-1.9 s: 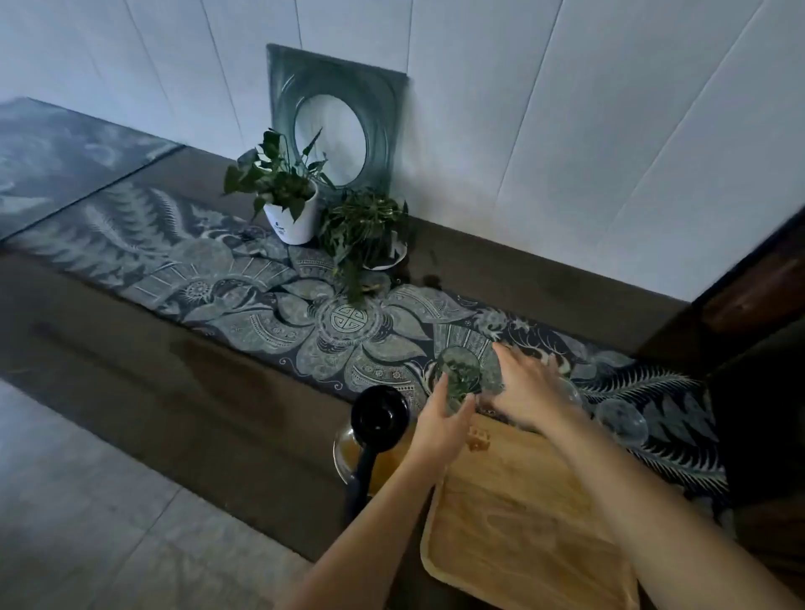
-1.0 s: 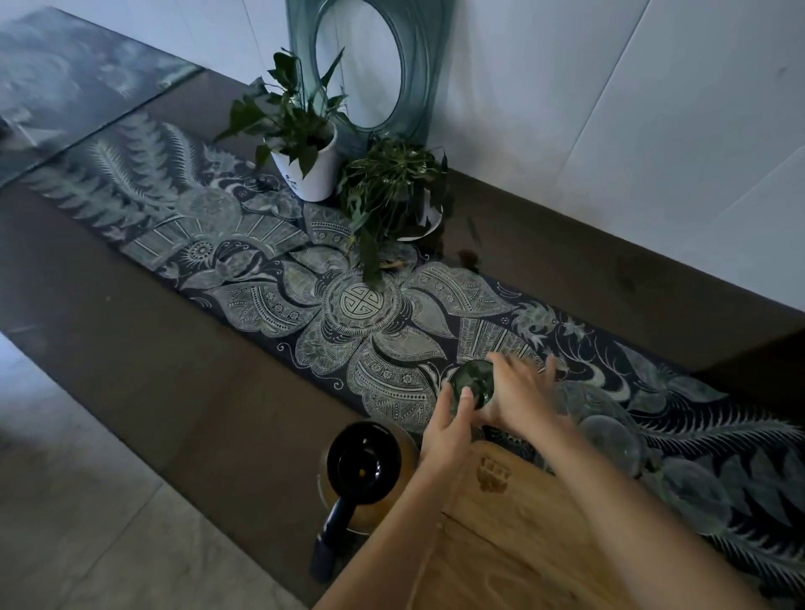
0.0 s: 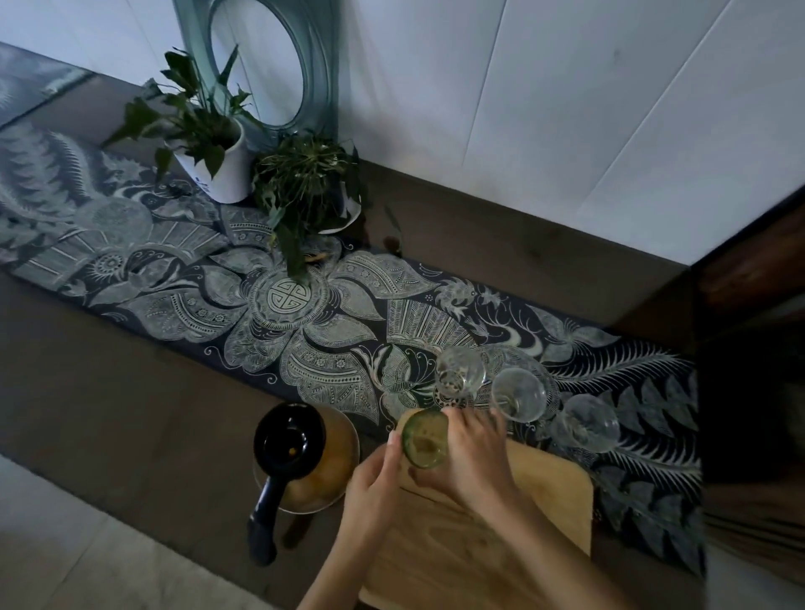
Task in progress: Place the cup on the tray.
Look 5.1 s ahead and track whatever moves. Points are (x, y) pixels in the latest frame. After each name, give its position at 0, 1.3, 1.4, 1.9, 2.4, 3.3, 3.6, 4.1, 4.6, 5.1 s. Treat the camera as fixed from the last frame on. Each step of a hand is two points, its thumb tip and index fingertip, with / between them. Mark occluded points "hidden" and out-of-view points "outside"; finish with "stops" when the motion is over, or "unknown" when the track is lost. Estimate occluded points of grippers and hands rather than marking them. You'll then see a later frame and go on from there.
green glass cup: (426, 438) (430, 457) stops
clear glass cup: (459, 372) (459, 372) (458, 371) (457, 364) (531, 412) (555, 503) stops
clear plastic cup: (518, 395) (518, 395) (518, 395) (518, 395) (518, 395) (518, 395) (518, 395) (518, 395) (522, 393) (532, 422)
left hand: (396, 430)/(423, 450) (437, 347)/(431, 364) (437, 345)/(434, 363) (432, 344)/(446, 353) (489, 402)/(504, 393) (543, 487)/(533, 480) (541, 486)/(545, 491) (512, 388)/(501, 389) (517, 379)/(516, 386) (487, 424)/(496, 415)
right hand: (405, 471)/(443, 409) (445, 401)/(477, 339) (444, 401)/(474, 344) (435, 390)/(473, 346) (502, 447)/(552, 392) (540, 536)/(579, 486) (535, 540)/(581, 481) (515, 420)/(553, 356) (506, 414)/(533, 368) (511, 465)/(549, 390)

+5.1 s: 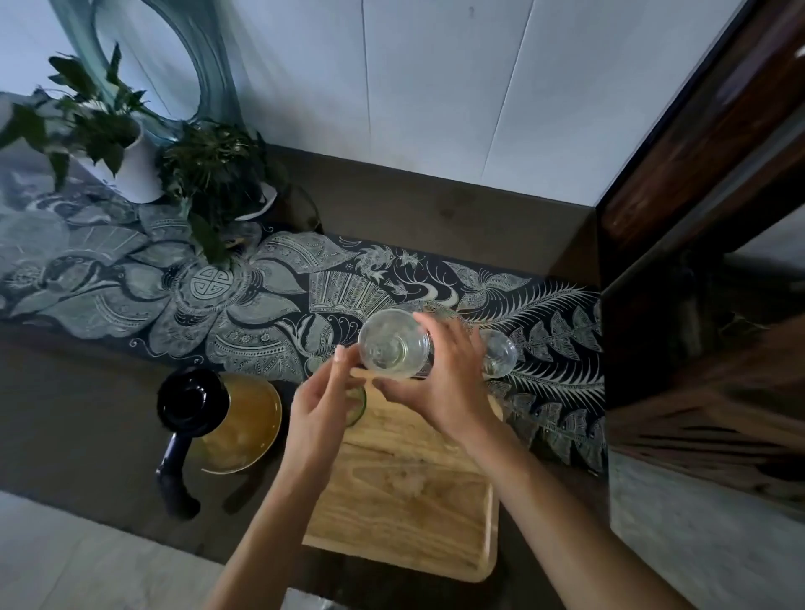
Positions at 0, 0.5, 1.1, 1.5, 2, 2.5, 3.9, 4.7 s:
clear plastic cup: (394, 343) (301, 479) (297, 508) (310, 502) (305, 497) stops
clear plastic cup: (497, 353) (497, 353) (497, 353) (497, 353) (497, 353) (497, 353) (442, 437) (450, 521)
left hand: (336, 344)/(363, 342) (233, 480)/(280, 478) (239, 502)/(281, 503) (237, 497)/(277, 502) (336, 393)/(392, 404) (441, 315)/(450, 337) (347, 418)/(400, 428) (398, 495)/(421, 517)
right hand: (368, 379)/(415, 316) (279, 528)/(335, 433) (284, 545)/(328, 460) (294, 546)/(343, 446) (445, 412)/(483, 367) (485, 387)/(526, 333) (406, 490)/(472, 425) (431, 567)/(474, 499)

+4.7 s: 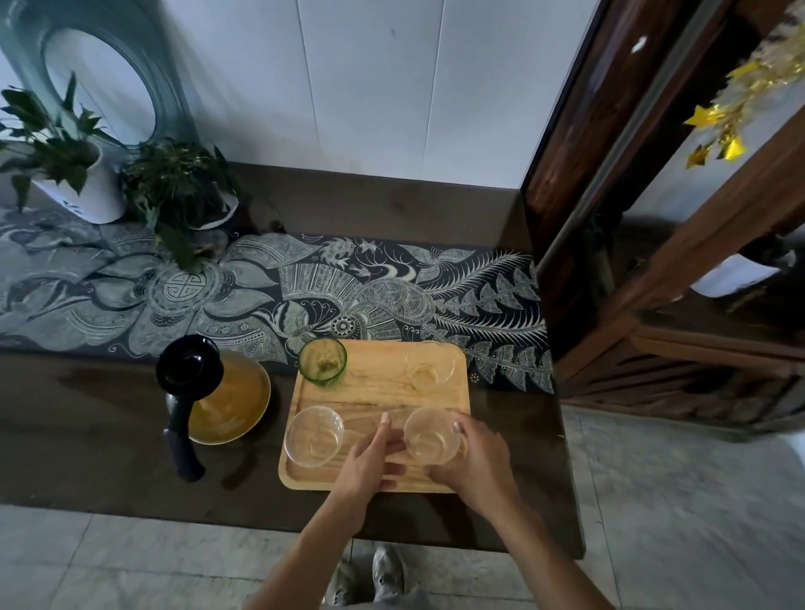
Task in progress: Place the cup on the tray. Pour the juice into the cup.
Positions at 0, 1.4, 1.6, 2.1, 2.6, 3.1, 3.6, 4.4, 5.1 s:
clear plastic cup: (431, 435) (400, 426) stops
glass juice pot with black handle: (214, 390) (214, 390) (214, 390) (209, 389) (208, 390) (179, 422) (279, 513) (370, 500) (370, 514)
left hand: (384, 414)/(407, 434) (128, 350)/(141, 334) (134, 357)/(153, 347) (132, 357)/(170, 360) (143, 362)/(159, 359) (106, 334)/(151, 338) (234, 445)/(252, 405) (309, 465)/(328, 396) (303, 472)/(329, 402)
right hand: (420, 467)/(448, 412) (197, 412)/(247, 374) (162, 408)/(172, 418) (166, 377)/(154, 430) (167, 377)/(165, 427) (138, 407)/(168, 483) (237, 486)/(266, 583) (330, 438)/(371, 486) (327, 442)/(365, 471)

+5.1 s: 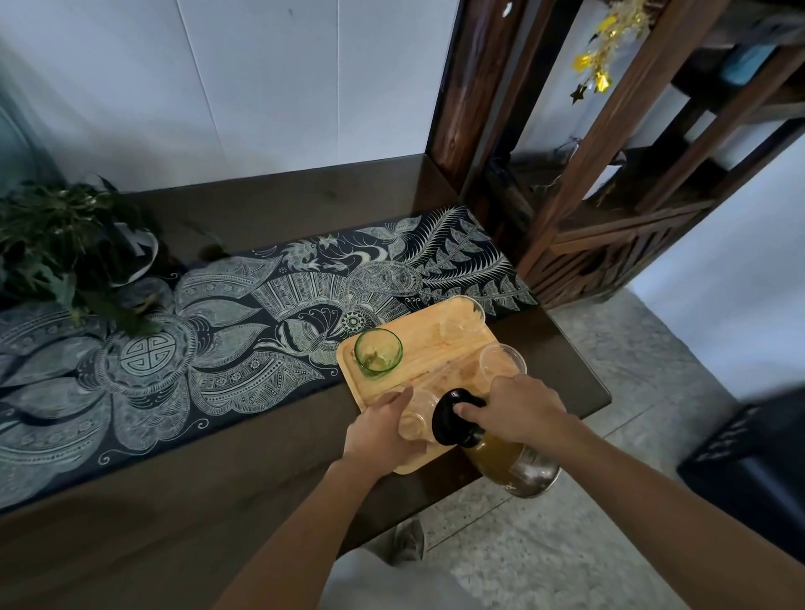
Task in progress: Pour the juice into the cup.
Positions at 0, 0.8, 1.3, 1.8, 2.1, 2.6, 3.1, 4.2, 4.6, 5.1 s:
right hand: (454, 403)/(499, 406) (438, 401)/(474, 391) (436, 399)/(473, 386) (433, 401)/(467, 394) (435, 399)/(472, 390) (434, 399)/(467, 388) (435, 393)/(472, 390) (435, 391)/(466, 381) stops

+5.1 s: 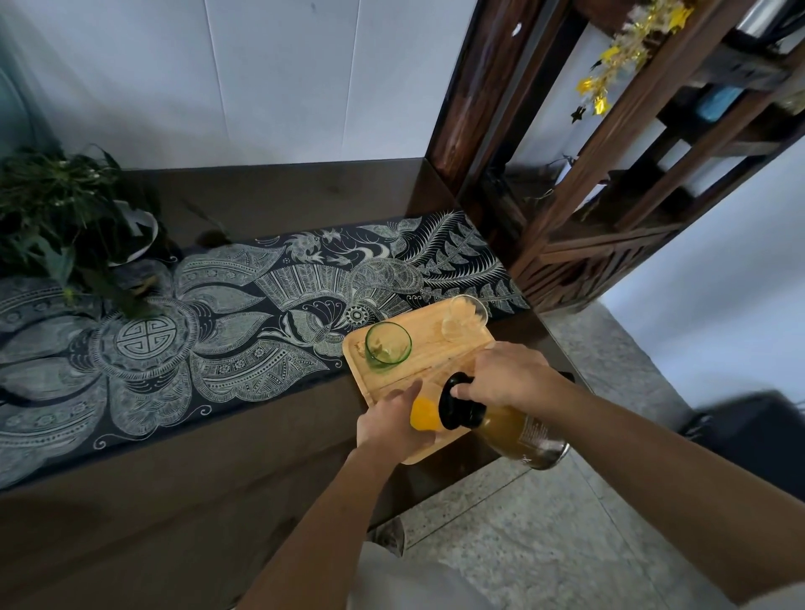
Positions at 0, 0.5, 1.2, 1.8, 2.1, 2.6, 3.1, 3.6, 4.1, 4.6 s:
glass juice pot with black handle: (508, 425) (511, 423) (517, 422) (519, 414) (520, 412) (514, 422) (500, 441) (516, 436) (606, 404) (642, 384)
left hand: (435, 434)/(418, 374) (435, 434)/(418, 375) (436, 435)/(418, 374) (438, 435)/(418, 373) (438, 434)/(417, 373) (437, 433)/(417, 373) (437, 433)/(417, 375) (440, 435)/(416, 372) (449, 411)/(405, 368) (527, 382)/(492, 331)
right hand: (449, 385)/(476, 374) (452, 383)/(480, 373) (455, 382)/(490, 377) (454, 375)/(489, 359) (456, 375)/(492, 361) (455, 383)/(489, 377) (470, 391)/(514, 417) (539, 398)/(576, 453) (640, 375)/(665, 426) (657, 357)/(685, 397)

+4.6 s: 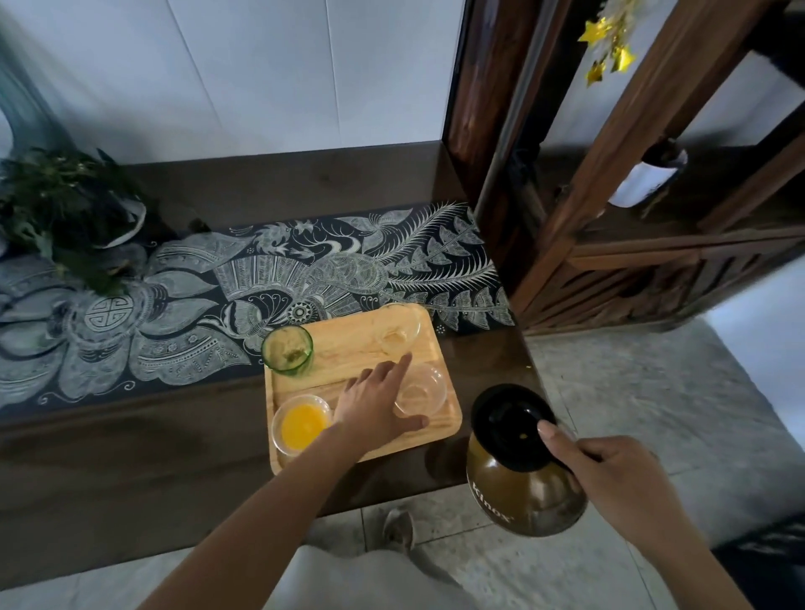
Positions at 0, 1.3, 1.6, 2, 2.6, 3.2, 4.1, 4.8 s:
glass juice pot with black handle: (523, 462) (487, 419) (485, 417) (485, 409) (478, 409) (482, 404) (478, 403) (473, 405)
right hand: (547, 430)/(591, 495) (437, 380)/(483, 375) (431, 379)/(472, 371) (429, 373)/(469, 361) (421, 372)/(464, 362) (422, 366)/(461, 352) (417, 368)/(460, 353) (408, 366)/(453, 348)

